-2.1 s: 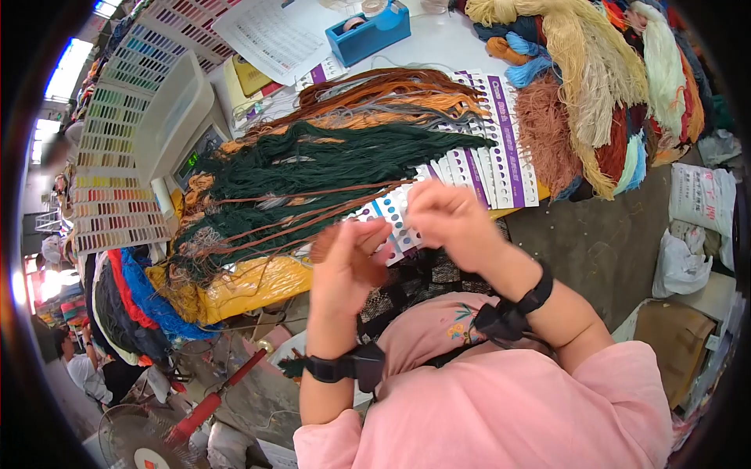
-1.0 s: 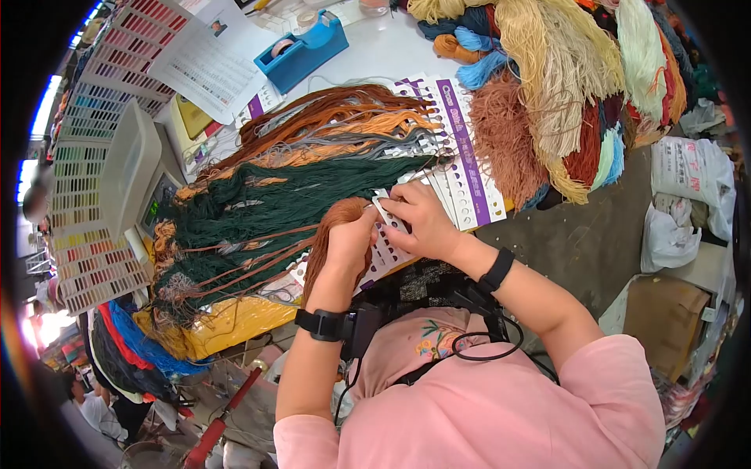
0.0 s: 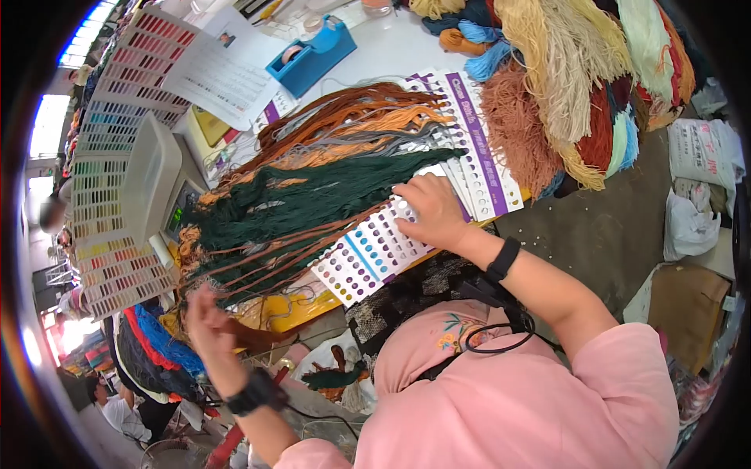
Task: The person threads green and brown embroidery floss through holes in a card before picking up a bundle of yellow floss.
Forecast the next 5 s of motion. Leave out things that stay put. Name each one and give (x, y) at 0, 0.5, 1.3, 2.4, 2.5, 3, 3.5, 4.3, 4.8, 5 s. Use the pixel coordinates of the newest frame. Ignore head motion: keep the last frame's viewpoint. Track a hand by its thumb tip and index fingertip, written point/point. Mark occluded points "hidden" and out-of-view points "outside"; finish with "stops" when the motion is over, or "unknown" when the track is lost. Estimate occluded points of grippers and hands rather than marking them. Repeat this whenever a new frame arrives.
brown embroidery floss bundle: (244, 334) (334, 289) (305, 281) (375, 205) (373, 206) (350, 205) (279, 314) (345, 266) (347, 267) (324, 268)
left hand: (193, 294)/(203, 284) (305, 260)/(357, 242) (311, 265)/(321, 267) (411, 195)/(414, 201) (406, 195)/(409, 199) (389, 194)/(387, 200) (250, 262)/(265, 251) (354, 244)/(377, 234) (361, 245)/(381, 235) (330, 252)/(351, 251)
right hand: (403, 219)/(400, 192) (353, 275)/(352, 279) (391, 255)/(383, 257) (424, 206)/(420, 190) (427, 201)/(422, 187) (421, 202)/(418, 178) (415, 203)/(413, 178) (387, 248)/(384, 254) (377, 253)/(367, 253) (415, 225)/(405, 222)

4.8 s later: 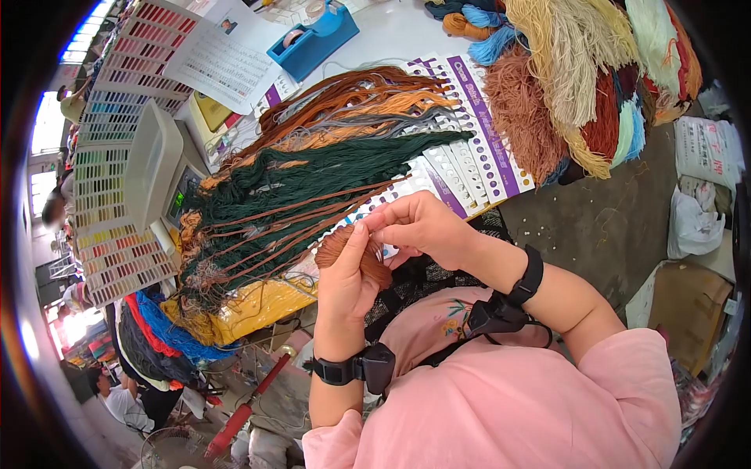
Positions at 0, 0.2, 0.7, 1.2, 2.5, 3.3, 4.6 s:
brown embroidery floss bundle: (345, 247) (321, 249) (362, 192) (388, 182) (254, 295) (350, 249) (414, 173)
left hand: (360, 225)/(380, 215) (328, 233)/(349, 231) (394, 179)/(401, 175) (425, 175)/(429, 179) (187, 248)/(196, 241) (370, 224)/(396, 210) (456, 169)/(457, 178)
right hand: (375, 233)/(366, 233) (415, 204)/(404, 201) (472, 129)/(473, 127) (444, 190)/(438, 169) (436, 184)/(442, 160) (395, 234)/(389, 243) (477, 139)/(483, 140)

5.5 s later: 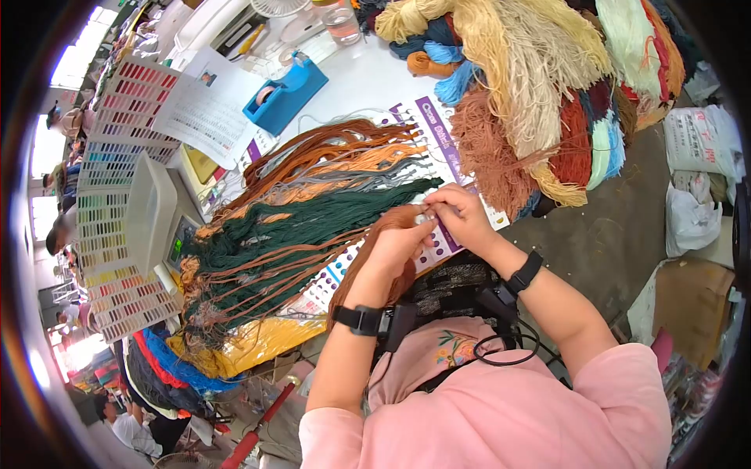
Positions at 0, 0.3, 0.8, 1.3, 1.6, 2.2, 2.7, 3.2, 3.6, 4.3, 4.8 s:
brown embroidery floss bundle: (393, 223) (254, 315) (351, 284) (332, 294) (332, 297) (321, 289) (343, 242) (389, 219) (392, 217) (279, 300) (370, 276)
left hand: (431, 220)/(429, 212) (188, 283)/(192, 274) (324, 257)/(369, 241) (346, 270)/(367, 264) (347, 273)/(372, 265) (336, 277)/(349, 272) (371, 224)/(384, 217) (423, 214)/(428, 220) (423, 205)/(426, 212) (212, 247)/(218, 249) (345, 245)/(388, 233)
right hand: (435, 209)/(429, 202) (421, 228)/(420, 202) (381, 269)/(383, 272) (380, 275)/(375, 282) (374, 283)/(368, 288) (410, 273)/(405, 279) (487, 171)/(489, 173) (441, 213)/(441, 197) (439, 222)/(440, 203) (436, 225)/(434, 193) (413, 248)/(415, 248)

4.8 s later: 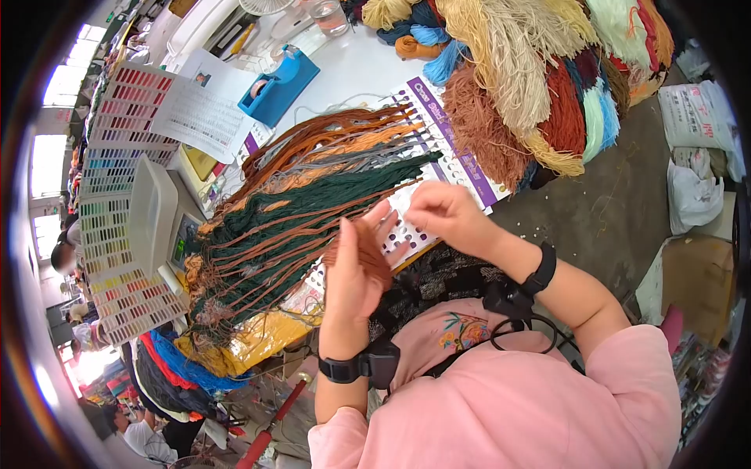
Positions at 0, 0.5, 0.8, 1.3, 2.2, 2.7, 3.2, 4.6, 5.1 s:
brown embroidery floss bundle: (367, 250) (373, 255) (371, 259) (355, 260) (400, 187) (383, 182) (337, 231) (306, 422) (322, 433)
left hand: (341, 219)/(383, 206) (348, 227)/(398, 212) (360, 228)/(395, 210) (345, 235)/(363, 231) (440, 178)/(441, 187) (410, 169)/(415, 166) (289, 197)/(296, 198) (285, 426)/(288, 410) (321, 443)/(320, 434)
right hand: (409, 219)/(411, 219) (402, 243)/(390, 243) (387, 244)/(379, 248) (433, 211)/(432, 217) (455, 176)/(453, 163) (453, 180)/(449, 169) (444, 186)/(441, 158) (325, 414)/(322, 414) (333, 400)/(313, 398)

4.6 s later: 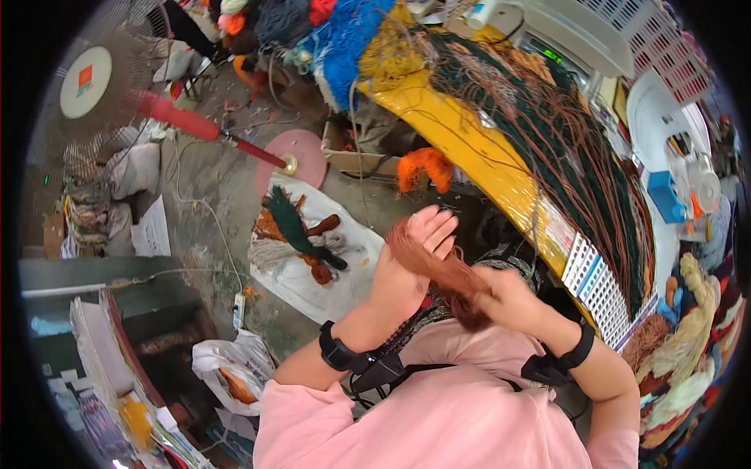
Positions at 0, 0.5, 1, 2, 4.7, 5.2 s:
brown embroidery floss bundle: (434, 265) (366, 272) (299, 238) (299, 238) hidden hidden
pale yellow floss bundle: (695, 293) (695, 293) (695, 293) (695, 293) (701, 331) (710, 325)
left hand: (413, 225)/(455, 233) (327, 269)/(336, 258) (252, 252)/(247, 243) (501, 171)/(510, 151) (653, 294)/(649, 302) (618, 298)/(614, 300)
right hand: (475, 300)/(470, 292) (484, 297)/(468, 264) (535, 289)/(530, 257) (576, 297)/(587, 269) (714, 309)/(718, 302) (720, 312)/(724, 305)

